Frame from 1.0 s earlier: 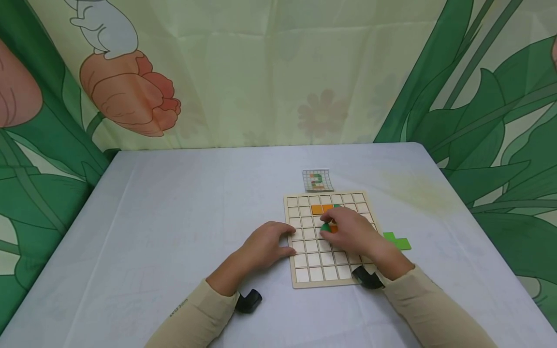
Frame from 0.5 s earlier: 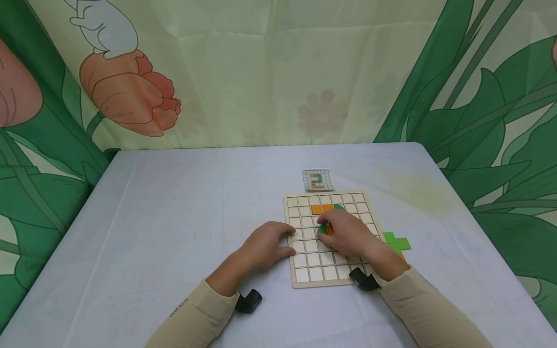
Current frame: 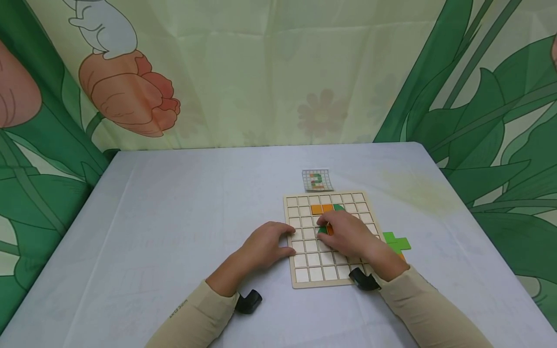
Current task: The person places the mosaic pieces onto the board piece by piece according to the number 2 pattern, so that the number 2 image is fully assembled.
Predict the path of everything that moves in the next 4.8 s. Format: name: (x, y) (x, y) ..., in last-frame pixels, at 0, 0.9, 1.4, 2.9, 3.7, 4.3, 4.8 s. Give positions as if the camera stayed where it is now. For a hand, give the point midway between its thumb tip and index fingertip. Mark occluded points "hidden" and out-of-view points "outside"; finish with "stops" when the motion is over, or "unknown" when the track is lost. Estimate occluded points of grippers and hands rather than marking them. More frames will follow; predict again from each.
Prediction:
light green square tile: (403, 244) (403, 244) (403, 244) hidden (403, 241) (404, 236) (399, 232)
right hand: (321, 232) (322, 235) (333, 230) (396, 234) (408, 241) (412, 238) (407, 234)

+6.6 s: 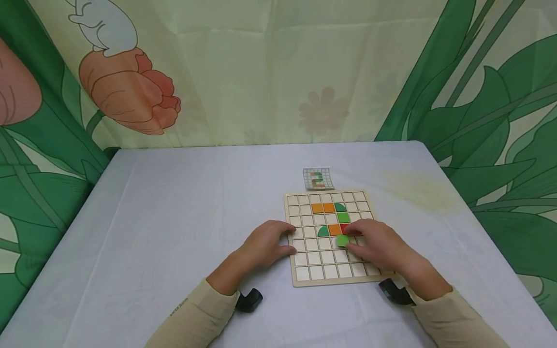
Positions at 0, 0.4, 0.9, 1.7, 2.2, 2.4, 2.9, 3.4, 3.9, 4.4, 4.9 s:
light green square tile: (343, 241) (335, 241) (330, 242) (327, 242) stops
right hand: (348, 241) (341, 241) (335, 241) (332, 241) (329, 242) (329, 242) (330, 242) (338, 236) (363, 232) (389, 233) (395, 233)

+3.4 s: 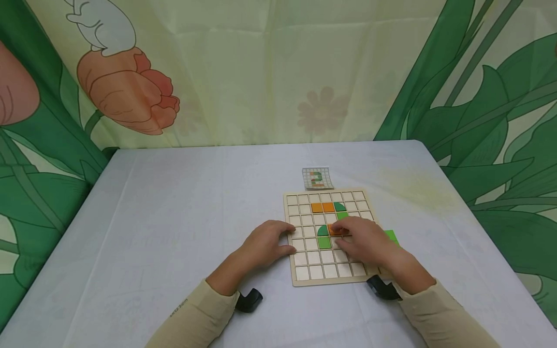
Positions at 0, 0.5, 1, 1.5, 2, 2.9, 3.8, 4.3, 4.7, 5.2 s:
light green square tile: (392, 235) (392, 235) (392, 235) (392, 235) (390, 234) (388, 228) (386, 228) (379, 231) (368, 235) (355, 239)
right hand: (338, 236) (363, 232) (388, 232) (394, 233) (395, 232) (391, 231) (389, 230) (381, 233) (370, 236) (360, 241)

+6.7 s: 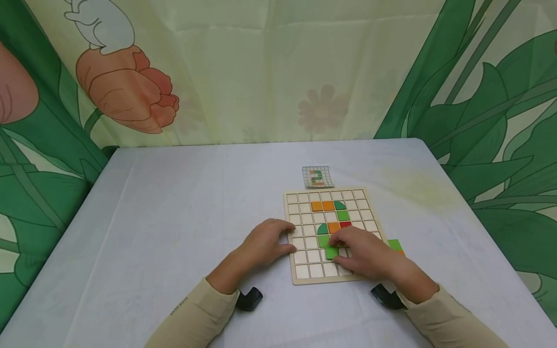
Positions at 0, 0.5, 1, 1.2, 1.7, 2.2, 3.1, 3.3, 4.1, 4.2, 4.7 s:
right hand: (336, 255) (331, 257) (332, 255) (338, 250) (362, 244) (391, 243) (397, 239) stops

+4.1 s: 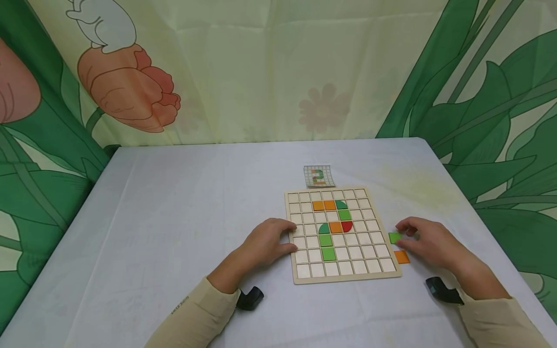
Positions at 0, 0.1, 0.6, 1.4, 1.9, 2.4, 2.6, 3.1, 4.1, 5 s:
light green square tile: (395, 238) (395, 237) (394, 235) (389, 233) (374, 237) (356, 244) (353, 246) (347, 251) (342, 253) (342, 252)
right hand: (400, 238) (401, 238) (400, 236) (395, 234) (378, 238) (360, 245) (357, 246) (350, 251) (343, 256) (363, 242)

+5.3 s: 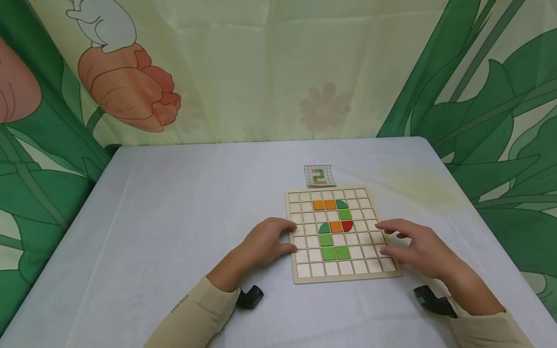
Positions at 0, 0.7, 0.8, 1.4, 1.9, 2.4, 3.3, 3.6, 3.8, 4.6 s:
orange square tile: (402, 257) (402, 257) (402, 257) (399, 251) (398, 244) (396, 239) (369, 244) (366, 247) (363, 249) (359, 251)
right hand: (381, 239) (400, 249) (401, 252) (402, 251) (402, 245) (401, 239) (371, 244) (367, 247) (364, 249) (362, 253)

